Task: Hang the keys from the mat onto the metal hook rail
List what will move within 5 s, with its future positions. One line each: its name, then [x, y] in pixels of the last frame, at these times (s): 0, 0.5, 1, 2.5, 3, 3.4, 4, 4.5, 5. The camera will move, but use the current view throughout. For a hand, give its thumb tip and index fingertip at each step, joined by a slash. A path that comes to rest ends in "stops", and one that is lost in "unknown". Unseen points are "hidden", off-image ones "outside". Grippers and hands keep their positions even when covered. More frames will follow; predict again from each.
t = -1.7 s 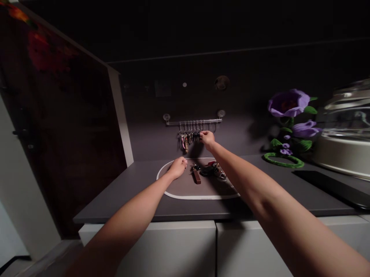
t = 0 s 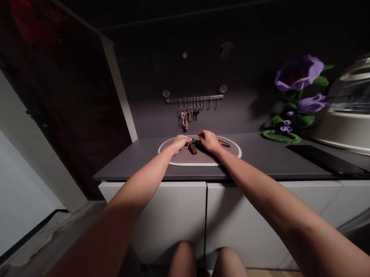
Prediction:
keys with brown leather strap: [193, 147] [189, 141] [189, 140] [194, 135] [202, 121] stops
left hand: [192, 140]/[192, 141] [187, 133]/[189, 133] [188, 129]/[190, 129] [195, 132]/[193, 132] [193, 133]/[192, 140] [194, 134]/[192, 141] stops
right hand: [201, 136]/[197, 136] [198, 136]/[195, 135] [192, 135]/[192, 135] [199, 124]/[199, 126] [205, 109]/[206, 111] [205, 104]/[205, 104] [203, 109]/[204, 109] [205, 111]/[204, 111] [205, 112]/[205, 110]

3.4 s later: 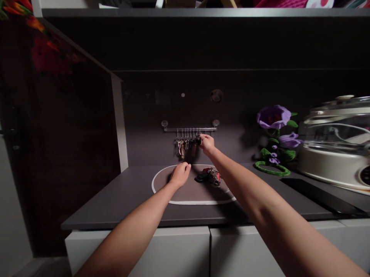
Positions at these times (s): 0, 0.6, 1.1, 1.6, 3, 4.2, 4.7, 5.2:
black and silver key bunch: [214, 178] [214, 178] [214, 178] [214, 178] [214, 178] [214, 178] [215, 174] [214, 171]
left hand: [190, 165]/[189, 172] [189, 164]/[189, 172] [188, 165]/[188, 171] [188, 166]/[188, 171] [201, 168]/[201, 169] [197, 170]/[198, 171] [197, 169]/[198, 170] [201, 170]/[203, 170]
right hand: [200, 135]/[200, 135] [198, 139]/[199, 139] [200, 141]/[199, 141] [200, 143]/[200, 140] [217, 171]/[217, 171] [218, 175]/[215, 175] [219, 165]/[218, 165] [219, 161]/[219, 162]

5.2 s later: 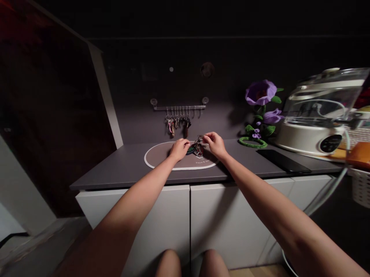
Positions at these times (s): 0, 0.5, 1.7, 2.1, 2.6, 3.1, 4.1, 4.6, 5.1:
black and silver key bunch: [199, 144] [199, 143] [185, 133] [181, 137] [179, 140] [185, 135] [191, 122] stops
left hand: [189, 144]/[191, 145] [192, 143]/[193, 141] [179, 135]/[180, 135] [176, 133]/[177, 132] [179, 133]/[180, 131] [182, 135]/[183, 136] [179, 138]/[182, 140] [179, 139]/[182, 141] [181, 141]/[183, 141]
right hand: [204, 136]/[205, 136] [204, 131]/[205, 132] [199, 123]/[200, 125] [194, 132]/[195, 132] [181, 136]/[180, 136] [187, 130]/[187, 132] [193, 114]/[193, 114] [193, 117]/[192, 117] [195, 119]/[195, 118]

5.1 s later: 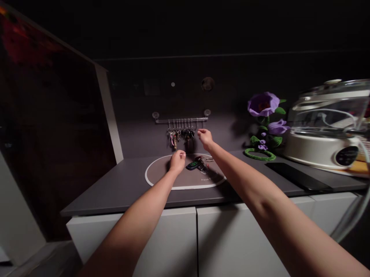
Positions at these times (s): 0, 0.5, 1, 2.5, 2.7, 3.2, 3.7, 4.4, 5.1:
key bunch with dark green fob and red tag: [197, 164] [197, 164] [196, 164] [187, 157] [187, 156] [184, 156] [187, 159] [184, 157] [195, 153]
left hand: [184, 154]/[186, 154] [192, 162]/[192, 158] [196, 168]/[195, 163] [180, 145]/[179, 151] [178, 144]/[178, 151] [176, 144]/[175, 150] [178, 145]/[180, 149] [173, 145]/[177, 147] [187, 149]/[186, 152]
right hand: [198, 132]/[197, 130] [199, 150]/[197, 148] [201, 157]/[198, 157] [190, 162]/[192, 157] [189, 165]/[192, 159] [192, 153]/[193, 155] [191, 157]/[192, 155] [191, 154]/[193, 155] [199, 139]/[198, 142]

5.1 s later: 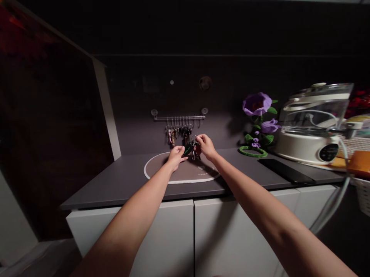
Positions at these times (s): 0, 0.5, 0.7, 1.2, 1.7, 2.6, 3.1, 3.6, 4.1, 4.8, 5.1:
key bunch with dark green fob and red tag: [193, 149] [198, 137] [199, 133] [198, 132] [198, 134] stops
key with slim red tag: hidden [195, 155] [195, 155] [195, 155] [195, 155] [195, 155] [195, 155] [194, 156] [191, 156] [189, 153] [187, 154]
left hand: [185, 146]/[184, 149] [187, 151]/[187, 154] [185, 150]/[186, 154] [184, 151]/[185, 154] [183, 151]/[185, 153] [186, 154]/[187, 153] [187, 156]/[188, 155] [188, 156]/[190, 156] [187, 154]/[189, 154] [188, 152]/[189, 155] [186, 149]/[188, 151]
right hand: [196, 136]/[196, 139] [198, 125]/[198, 128] [199, 122]/[199, 125] [198, 122]/[197, 124] [199, 125]/[198, 127] [200, 147]/[200, 148] [196, 160]/[200, 159] [200, 156]/[201, 157] [197, 148]/[200, 152] [196, 146]/[201, 151] [194, 150]/[198, 154]

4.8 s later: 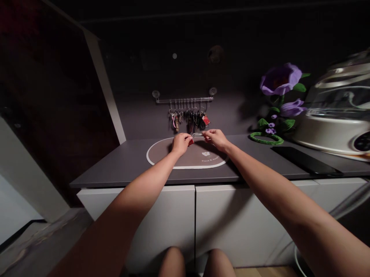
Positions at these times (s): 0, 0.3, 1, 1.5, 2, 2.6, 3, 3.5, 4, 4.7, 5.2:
key with slim red tag: [194, 138] [191, 139] [195, 140] [197, 136] [210, 118] [210, 116] [211, 120] [208, 118] stops
left hand: [192, 137]/[193, 141] [191, 135]/[192, 137] [195, 135]/[195, 136] [195, 136]/[195, 136] [192, 138]/[193, 140] [191, 138]/[192, 140] [192, 139]/[192, 138] [196, 139]/[182, 118] [185, 161]/[171, 130] [180, 125]/[169, 117] [177, 107]/[179, 112]
right hand: [201, 131]/[206, 136] [199, 135]/[203, 140] [196, 135]/[197, 136] [199, 131]/[200, 132] [210, 110]/[212, 111] [211, 109]/[211, 109] [214, 113]/[214, 114] [202, 128]/[212, 115] [200, 153]/[210, 126] [205, 120]/[215, 112] [206, 107]/[203, 113]

